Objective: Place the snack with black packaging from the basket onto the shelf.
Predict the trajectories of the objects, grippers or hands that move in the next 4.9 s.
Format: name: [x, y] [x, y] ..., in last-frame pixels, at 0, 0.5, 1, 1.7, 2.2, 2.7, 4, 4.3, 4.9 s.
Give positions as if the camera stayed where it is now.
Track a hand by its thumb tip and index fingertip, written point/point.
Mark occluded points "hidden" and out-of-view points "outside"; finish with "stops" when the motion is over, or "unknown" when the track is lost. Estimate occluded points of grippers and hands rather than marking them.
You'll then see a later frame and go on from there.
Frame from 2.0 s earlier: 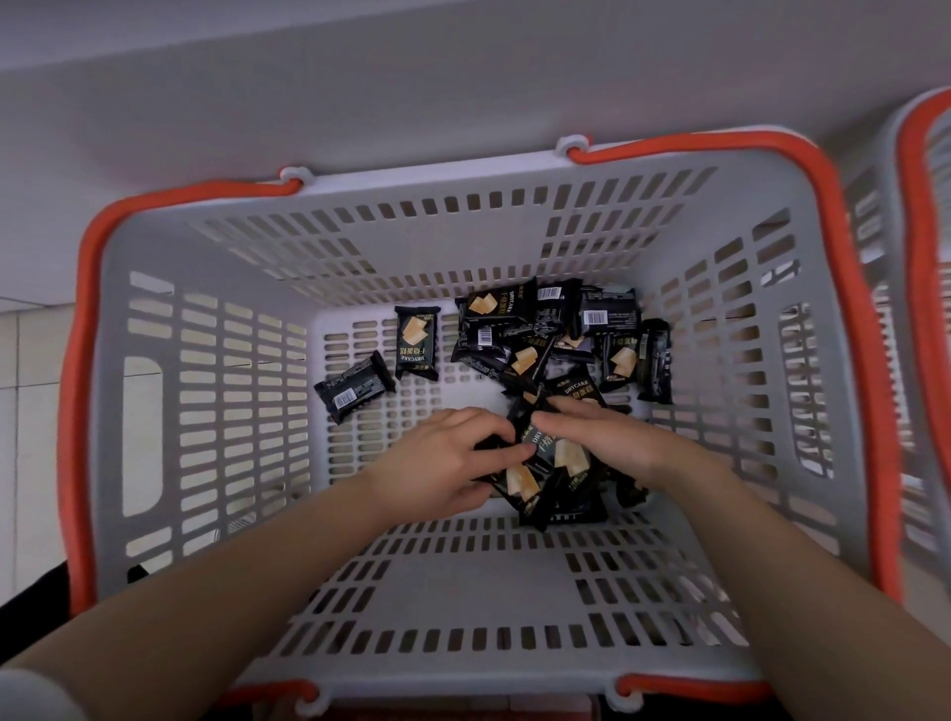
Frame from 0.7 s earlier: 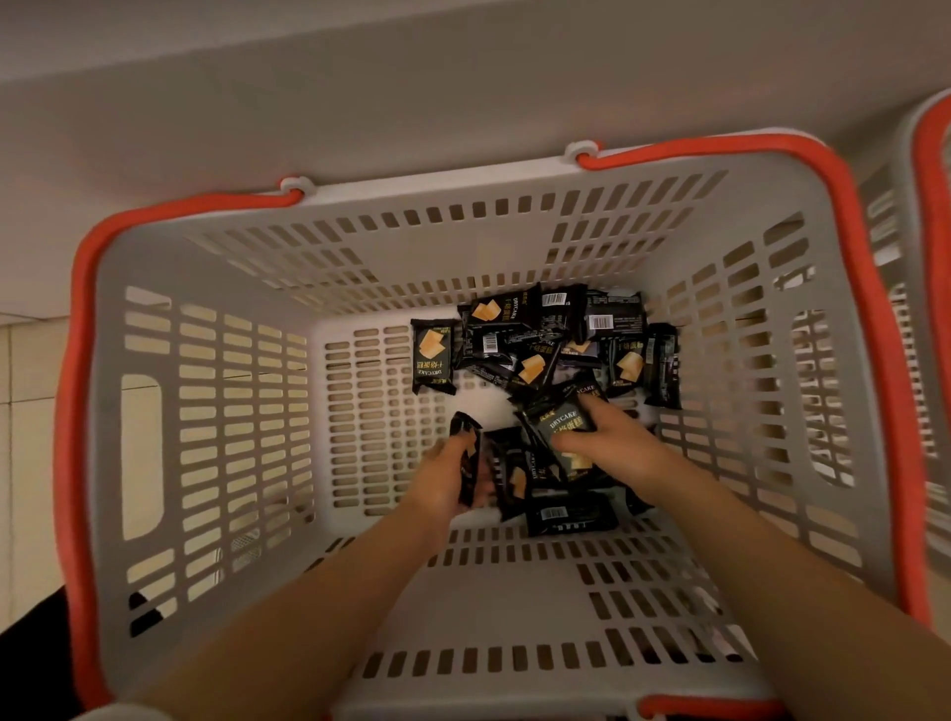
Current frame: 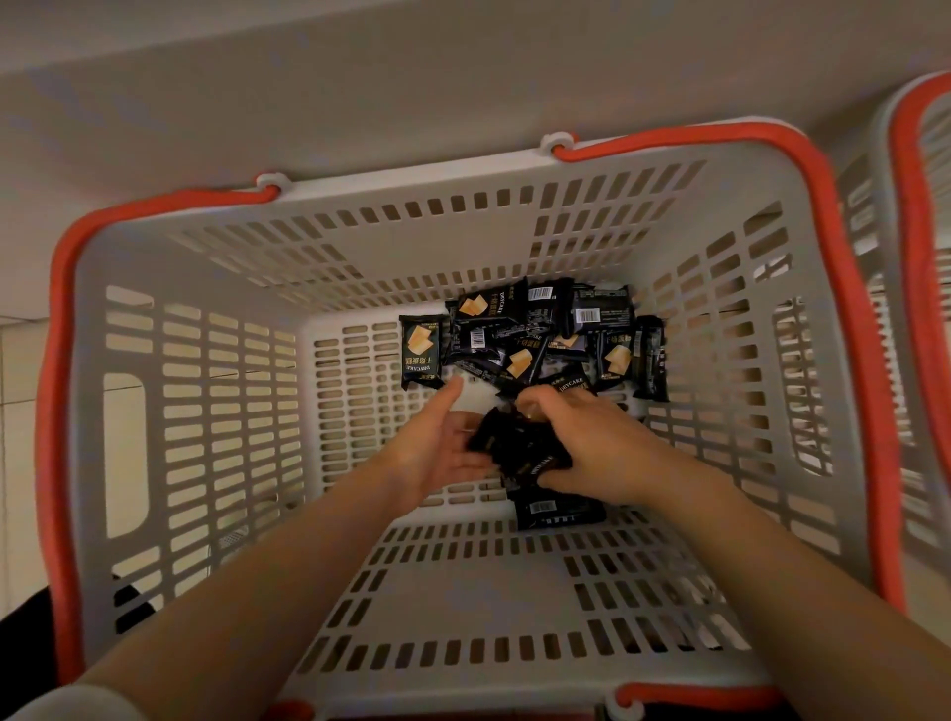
small stack of black snack packets: [530, 444] [570, 401] [600, 423] hidden hidden hidden hidden hidden hidden
black snack packet: hidden [531, 427] [430, 428] hidden hidden hidden hidden hidden hidden
left hand: [462, 382]/[499, 424] [537, 442]/[498, 439] [432, 402]/[447, 412] unknown
right hand: [530, 472]/[511, 399] [583, 430]/[611, 357] [567, 465]/[590, 376] unknown

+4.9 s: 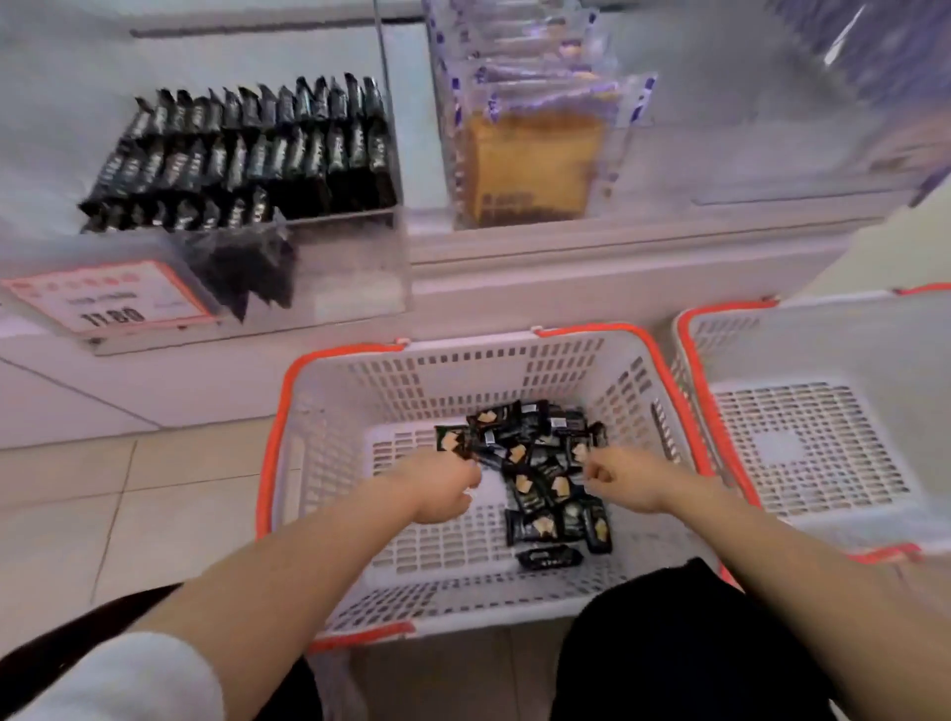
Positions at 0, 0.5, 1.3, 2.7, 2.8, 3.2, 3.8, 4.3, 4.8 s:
black snack packet: [554, 482] [551, 481] [565, 456] [552, 481] [554, 473] [585, 414] [482, 338] [390, 374] [296, 121]
black snack packet: [525, 489] [525, 489] [516, 490] [549, 473] [550, 464] [611, 397] [499, 292] [398, 404] [320, 150]
black snack packet: [532, 526] [532, 526] [532, 526] [530, 546] [523, 542] [497, 438] [400, 343] [333, 377] [256, 114]
left hand: [468, 487]/[471, 478] [506, 516]/[503, 502] [517, 501]/[507, 497] [527, 534]/[514, 521] [523, 532]/[513, 519] [491, 440]/[502, 430] [383, 340]/[377, 294] [330, 354]/[315, 290] [109, 59]/[126, 54]
right hand: [583, 483]/[590, 482] [556, 481]/[567, 470] [574, 455]/[566, 444] [557, 467]/[555, 473] [559, 456]/[551, 457] [582, 411]/[588, 393] [460, 309]/[452, 282] [343, 319]/[311, 318] [214, 75]/[249, 111]

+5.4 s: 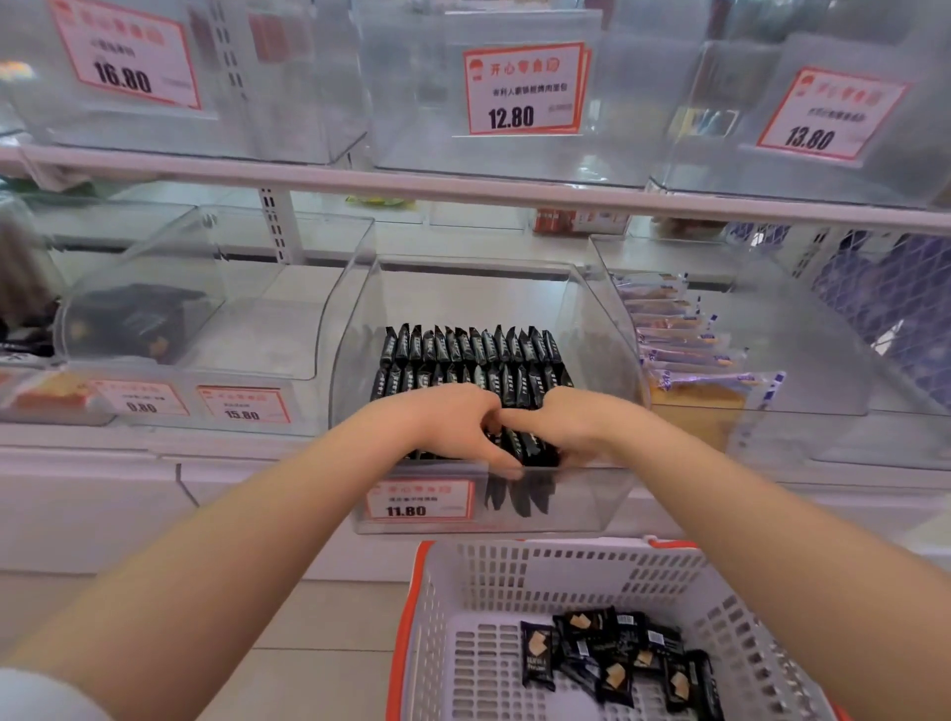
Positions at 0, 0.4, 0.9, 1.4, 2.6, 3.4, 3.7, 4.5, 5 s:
black snack packet: [538, 654] [538, 654] [538, 654] [538, 654] [539, 647] [550, 687] [605, 675] [627, 701] hidden
small stack of black snack packets: hidden hidden hidden hidden hidden [653, 676] [652, 678] [638, 720] [654, 700]
left hand: [523, 465]/[497, 430] [526, 464]/[497, 421] [520, 464]/[510, 413] [616, 502]/[595, 494] [541, 654]/[522, 635] [562, 702]/[548, 678] [615, 677]/[602, 660] [641, 715]/[625, 683] [621, 635]/[611, 627]
right hand: [492, 416]/[546, 439] [521, 470]/[561, 449] [519, 450]/[542, 424] [647, 504]/[633, 496] [634, 641]/[615, 604] [656, 674]/[647, 673] [655, 683]/[657, 669] [648, 689]/[637, 639] [650, 697]/[646, 680]

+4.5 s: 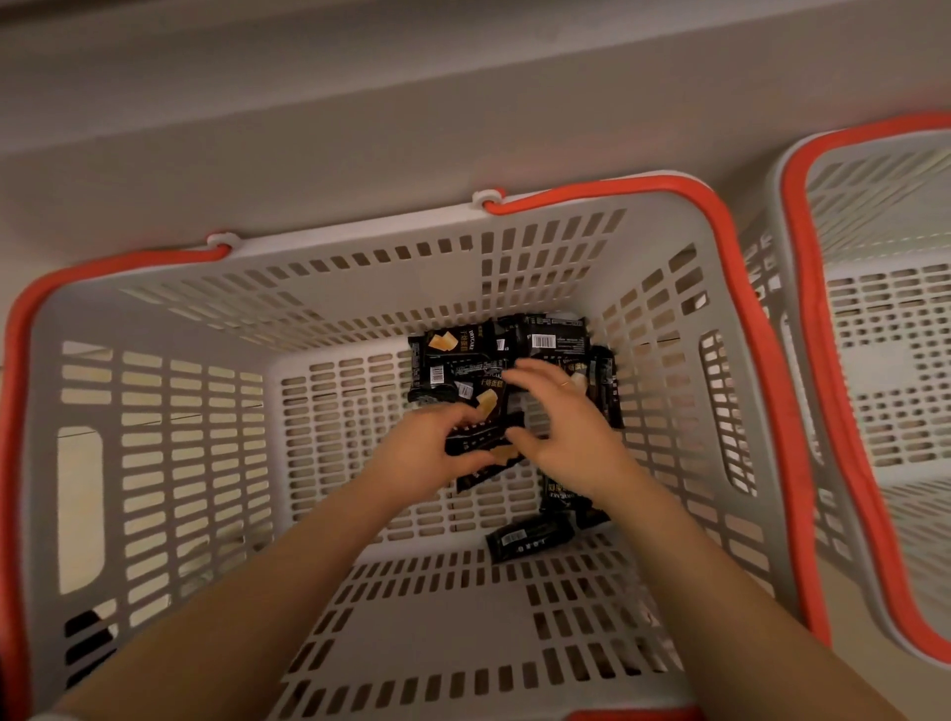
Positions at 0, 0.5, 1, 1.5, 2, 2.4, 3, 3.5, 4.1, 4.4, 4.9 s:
small stack of black snack packets: [489, 458] [522, 426] [528, 400] [532, 416] hidden hidden hidden hidden hidden hidden hidden
black snack packet: [453, 342] [460, 355] [462, 372] [446, 387] [161, 551] hidden hidden hidden hidden hidden hidden
left hand: [494, 451]/[486, 412] [479, 359]/[475, 345] [470, 383]/[447, 343] [428, 359]/[450, 351] unknown
right hand: [504, 424]/[500, 361] [513, 426]/[520, 401] [530, 401]/[539, 385] [525, 438]/[528, 392] unknown

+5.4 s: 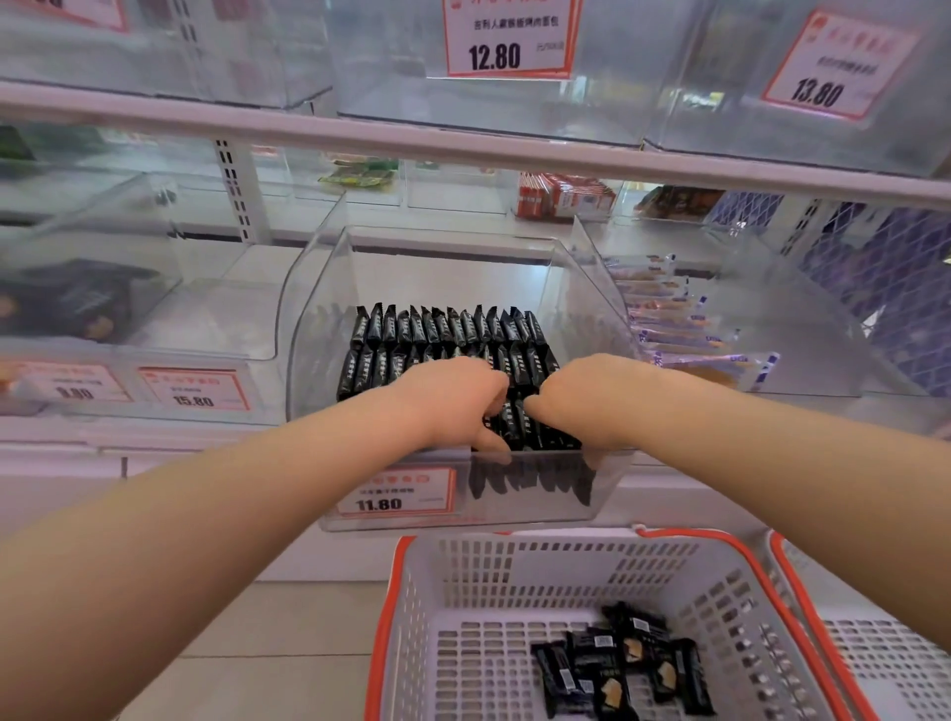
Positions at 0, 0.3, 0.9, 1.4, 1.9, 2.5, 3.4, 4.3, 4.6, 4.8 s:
small stack of black snack packets: outside outside outside outside outside outside [647, 698] [651, 692] [669, 672] [696, 659]
black snack packet: [556, 672] [556, 672] [556, 672] [556, 672] [556, 672] [545, 645] [585, 698] hidden hidden hidden
black snack packet: hidden hidden hidden hidden [576, 690] [576, 690] hidden [586, 691] [599, 702] [607, 671]
left hand: [513, 456]/[494, 405] [499, 462]/[497, 415] [648, 551]/[630, 538] [620, 708]/[605, 707] [560, 691]/[546, 677] [561, 662]/[524, 637] [589, 682]/[595, 693] [578, 716]/[569, 664] [593, 716]/[580, 701] [583, 656]/[602, 671]
right hand: [577, 436]/[544, 407] [570, 402]/[533, 391] [670, 506]/[675, 521] [717, 718]/[716, 719] outside/[644, 718] outside [636, 706]/[640, 691] [642, 692]/[636, 687] [659, 671]/[657, 660] [684, 666]/[682, 653]

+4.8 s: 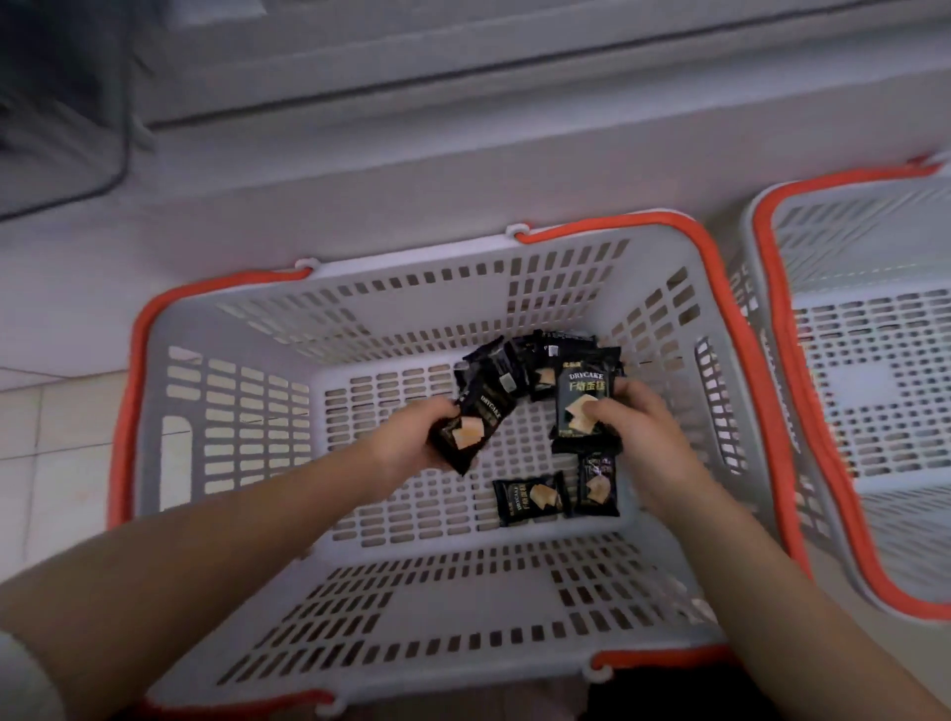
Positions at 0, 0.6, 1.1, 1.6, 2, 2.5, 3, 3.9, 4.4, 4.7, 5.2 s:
small stack of black snack packets: [584, 401] [212, 457] hidden hidden hidden outside hidden hidden hidden hidden hidden
black snack packet: [470, 425] outside hidden hidden outside outside hidden hidden hidden hidden hidden
black snack packet: [532, 498] [532, 498] [532, 498] [532, 498] [532, 498] [532, 498] [532, 498] [532, 498] [545, 497] [537, 510] [545, 465]
black snack packet: [597, 483] [597, 483] [597, 483] hidden hidden hidden hidden [589, 479] [575, 504] [555, 497] [541, 445]
left hand: [453, 408]/[477, 420] [70, 289]/[220, 371] unknown
right hand: [581, 404]/[581, 390] [364, 362]/[317, 258] unknown

